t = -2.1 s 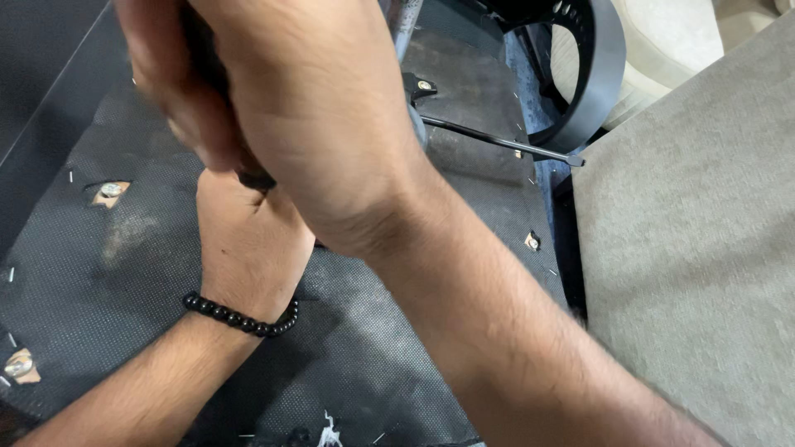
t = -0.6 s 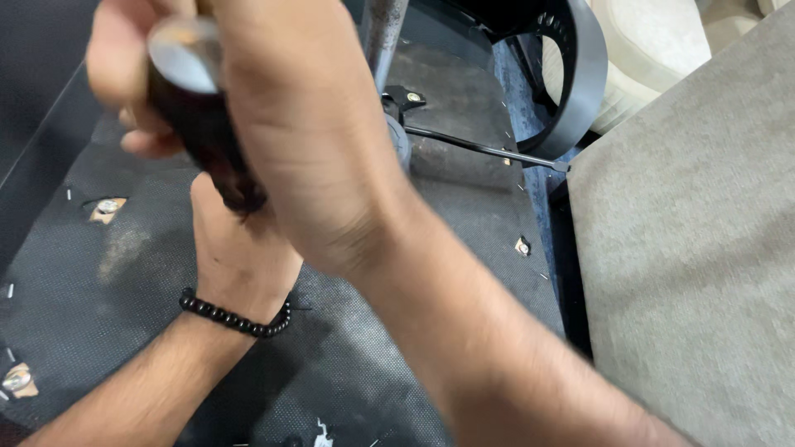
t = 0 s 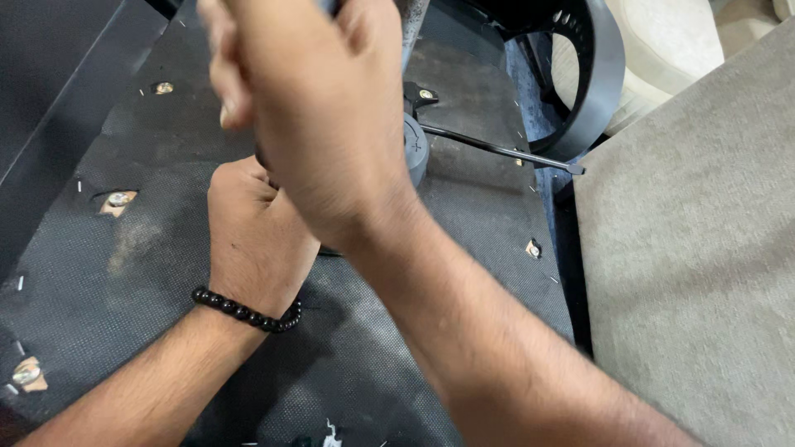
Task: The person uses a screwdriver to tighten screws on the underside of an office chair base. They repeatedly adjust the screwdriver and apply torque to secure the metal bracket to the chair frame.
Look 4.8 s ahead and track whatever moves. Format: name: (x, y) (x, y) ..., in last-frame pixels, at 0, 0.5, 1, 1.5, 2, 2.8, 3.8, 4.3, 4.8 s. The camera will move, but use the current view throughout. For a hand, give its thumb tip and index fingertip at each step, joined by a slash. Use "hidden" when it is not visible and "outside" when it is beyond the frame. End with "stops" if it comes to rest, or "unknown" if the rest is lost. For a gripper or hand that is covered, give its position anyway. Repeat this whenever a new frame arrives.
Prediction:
red and black screwdriver: (263, 159) (239, 137) (166, 118) (164, 109) (174, 92) (213, 106) (244, 136) (246, 147) (227, 110)
left hand: (323, 171)/(313, 221) (321, 178)/(316, 199) (318, 178)/(308, 181) (318, 178)/(304, 183) (329, 190)/(311, 193) (304, 167)/(292, 178) (285, 138)/(297, 196) (287, 151)/(294, 198) (284, 170)/(297, 211)
right hand: (248, 84)/(270, 57) (218, 87)/(231, 75) (178, 125)/(195, 94) (232, 139)/(235, 76) (133, 108)/(202, 71) (204, 98)/(205, 66) (172, 42)/outside (141, 89)/(170, 83) (215, 142)/(272, 120)

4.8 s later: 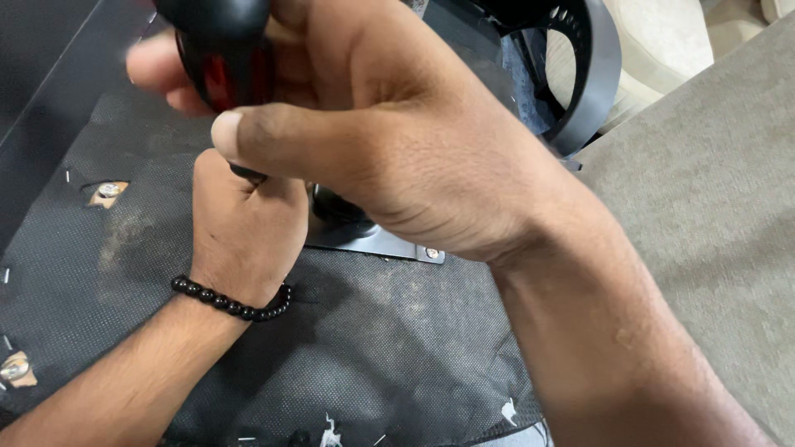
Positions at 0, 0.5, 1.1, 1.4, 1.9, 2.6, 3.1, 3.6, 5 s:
red and black screwdriver: (236, 93) (275, 62) (265, 129) (272, 111) (280, 124) (262, 120) (274, 116) (268, 122) (251, 130)
left hand: (290, 159)/(302, 202) (311, 143)/(310, 203) (310, 137)/(310, 205) (308, 126)/(320, 173) (307, 140)/(318, 185) (294, 152)/(308, 188) (305, 142)/(315, 188) (300, 145)/(316, 180) (326, 153)/(316, 193)
right hand: (226, 125)/(284, 104) (206, 101)/(274, 80) (243, 90)/(270, 53) (266, 90)/(296, 58) (253, 60)/(294, 35) (255, 69)/(296, 27) (262, 72)/(311, 13) (261, 75)/(292, 14) (243, 73)/outside

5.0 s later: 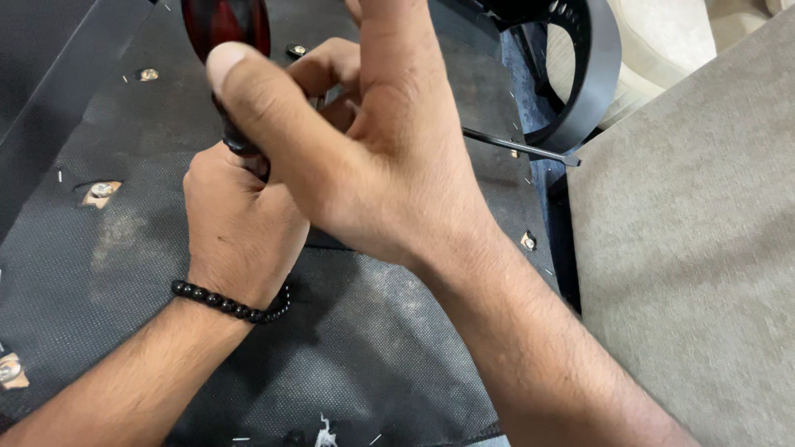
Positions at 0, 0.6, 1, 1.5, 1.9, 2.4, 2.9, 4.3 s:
red and black screwdriver: (234, 128) (249, 127) (229, 125) (252, 127) (240, 126) (258, 137) (284, 67) (262, 122)
right hand: (220, 69)/outside (195, 58)/outside (248, 99)/(264, 4) (212, 44)/(264, 11) (225, 60)/(262, 1) (274, 92)/(315, 38) outside (262, 71)/(305, 44)

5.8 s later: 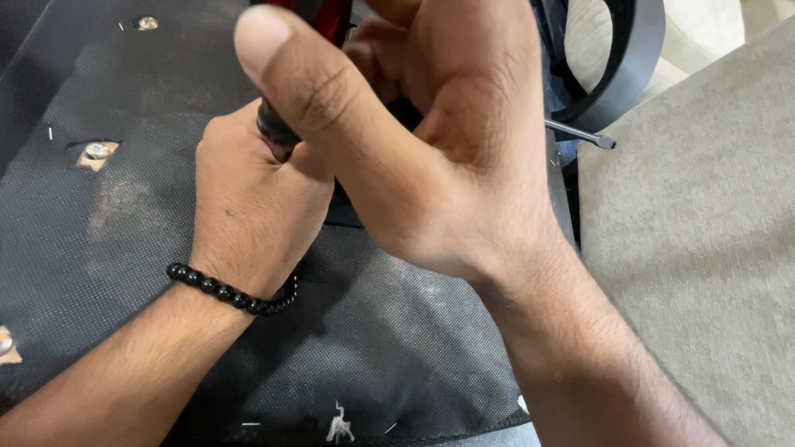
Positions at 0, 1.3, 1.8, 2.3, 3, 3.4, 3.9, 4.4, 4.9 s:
red and black screwdriver: (275, 122) (278, 90) (273, 88) (281, 79) (275, 92) (276, 101) (288, 113) (272, 106) (286, 114)
left hand: (339, 121)/(317, 174) (331, 108)/(329, 171) (325, 109)/(324, 171) (329, 109)/(323, 174) (336, 116)/(327, 163) (346, 118)/(325, 163) (340, 125)/(336, 165) (339, 121)/(324, 172) (334, 126)/(330, 164)
right hand: (257, 15)/outside (305, 28)/outside (284, 35)/outside (312, 22)/outside (304, 42)/outside (328, 79)/(347, 2) outside (268, 25)/outside (287, 55)/outside

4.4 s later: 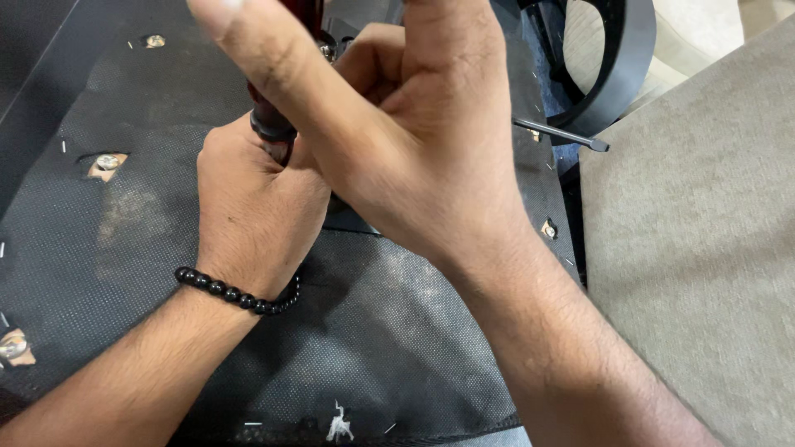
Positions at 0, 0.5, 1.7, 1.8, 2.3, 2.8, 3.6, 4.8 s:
red and black screwdriver: (267, 112) (281, 120) (275, 123) (278, 99) (273, 95) (266, 96) (291, 52) (244, 75)
left hand: (335, 126)/(321, 175) (330, 130)/(327, 167) (342, 124)/(325, 166) (328, 120)/(326, 170) (328, 126)/(323, 172) (309, 121)/(317, 142) (299, 184)/(288, 170) (298, 216)/(285, 175)
right hand: (258, 36)/outside (278, 63)/outside (271, 52)/outside (281, 51)/outside (277, 40)/outside (258, 30)/outside (243, 67)/outside (262, 165)/(279, 110)

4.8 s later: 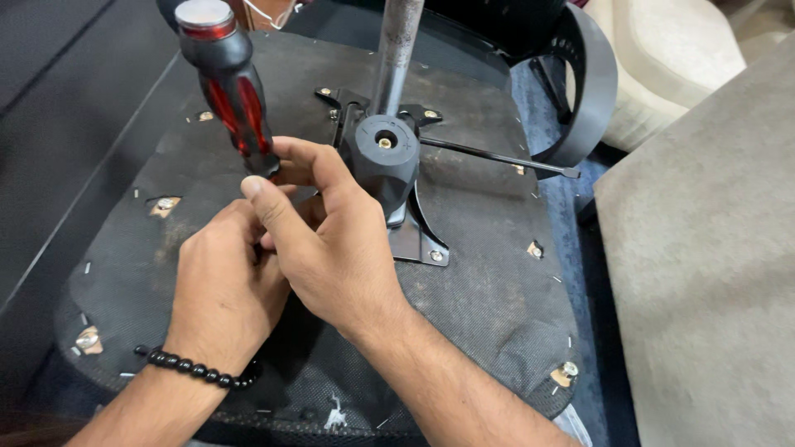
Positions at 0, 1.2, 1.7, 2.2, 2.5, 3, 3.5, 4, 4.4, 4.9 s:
red and black screwdriver: (247, 130) (283, 142) (283, 135) (289, 143) (298, 143) (287, 141) (296, 145) (307, 141) (308, 145) (295, 145)
left hand: (294, 236)/(285, 205) (287, 215)/(283, 211) (294, 215)/(281, 212) (292, 208)/(284, 216) (295, 206)/(280, 221) (293, 215)/(283, 207) (284, 221)/(276, 224) (283, 225)/(276, 222) (282, 225)/(276, 230) (278, 215)/(267, 226)
right hand: (255, 193)/(273, 153) (264, 203)/(275, 174) (273, 201)/(276, 190) (268, 201)/(280, 194) (273, 204)/(279, 190) (276, 196)/(276, 174) (275, 208)/(282, 195) (267, 206)/(275, 194) (266, 202)/(275, 185) (264, 202)/(279, 191)

